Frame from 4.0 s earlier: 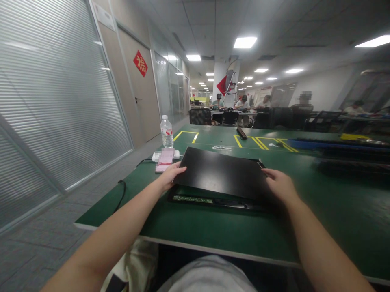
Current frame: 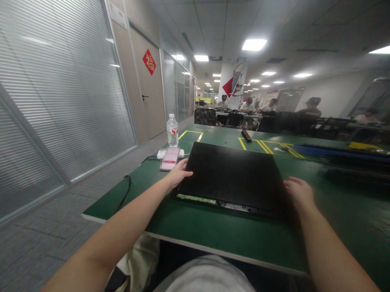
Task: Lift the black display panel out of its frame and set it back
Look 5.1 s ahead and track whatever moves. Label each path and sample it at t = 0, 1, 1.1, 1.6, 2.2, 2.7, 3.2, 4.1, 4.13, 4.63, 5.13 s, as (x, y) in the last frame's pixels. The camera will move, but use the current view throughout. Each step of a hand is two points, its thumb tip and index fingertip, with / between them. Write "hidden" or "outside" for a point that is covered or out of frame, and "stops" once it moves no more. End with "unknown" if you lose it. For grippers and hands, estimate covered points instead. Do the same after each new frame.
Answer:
left hand: (195, 175)/(193, 160) (191, 170)/(192, 160) (190, 170)/(191, 160) (188, 171)/(191, 161) (191, 171)/(191, 162) (191, 170)/(190, 162) (192, 170)/(194, 163) (192, 171)/(194, 162) (192, 171)/(194, 162) (192, 171)/(194, 160) (195, 171)/(194, 166)
right hand: (283, 183)/(286, 178) (276, 182)/(277, 176) (276, 182)/(277, 177) (275, 182)/(275, 177) (277, 182)/(277, 178) (278, 182)/(277, 179) (277, 182)/(275, 180) (278, 186)/(276, 184) (278, 187)/(276, 185) (278, 193)/(273, 188) (280, 194)/(274, 189)

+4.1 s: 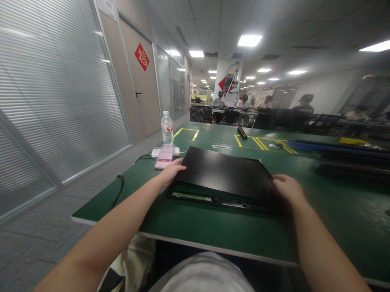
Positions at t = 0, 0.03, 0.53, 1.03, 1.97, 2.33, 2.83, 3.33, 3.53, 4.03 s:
left hand: (187, 169)/(190, 160) (187, 169)/(189, 160) (187, 169)/(189, 158) (190, 169)/(190, 164) (188, 175)/(185, 170) stops
right hand: (273, 182)/(271, 179) (273, 182)/(271, 180) (272, 189)/(268, 184) (274, 189)/(269, 184) (277, 191)/(269, 184) (277, 191)/(269, 184) (275, 189)/(269, 183) (277, 190)/(270, 184) (276, 190)/(270, 184) (274, 189)/(269, 183)

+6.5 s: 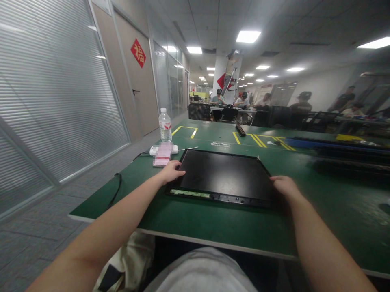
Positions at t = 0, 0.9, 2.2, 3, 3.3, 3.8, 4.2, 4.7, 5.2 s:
left hand: (186, 173)/(184, 168) (186, 174)/(184, 169) (186, 190)/(194, 174) (176, 171)/(186, 166) (176, 171)/(185, 168) (175, 171)/(183, 171) (176, 171)/(184, 171) (176, 171)/(184, 165) (177, 170)/(186, 161)

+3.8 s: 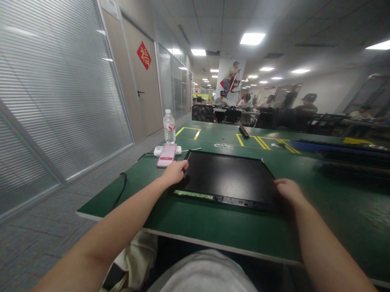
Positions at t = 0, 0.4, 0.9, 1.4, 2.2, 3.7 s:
left hand: (179, 171)/(186, 171) (179, 171)/(187, 171) (179, 171)/(188, 166) (181, 170)/(189, 162) (185, 162)/(183, 154) (194, 170)/(189, 165)

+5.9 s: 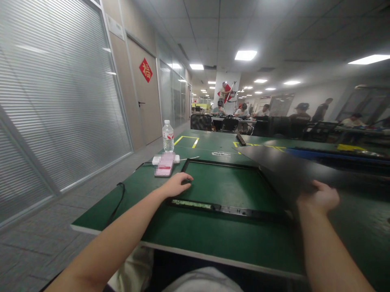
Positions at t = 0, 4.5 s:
left hand: (192, 187)/(193, 182) (179, 169)/(179, 161)

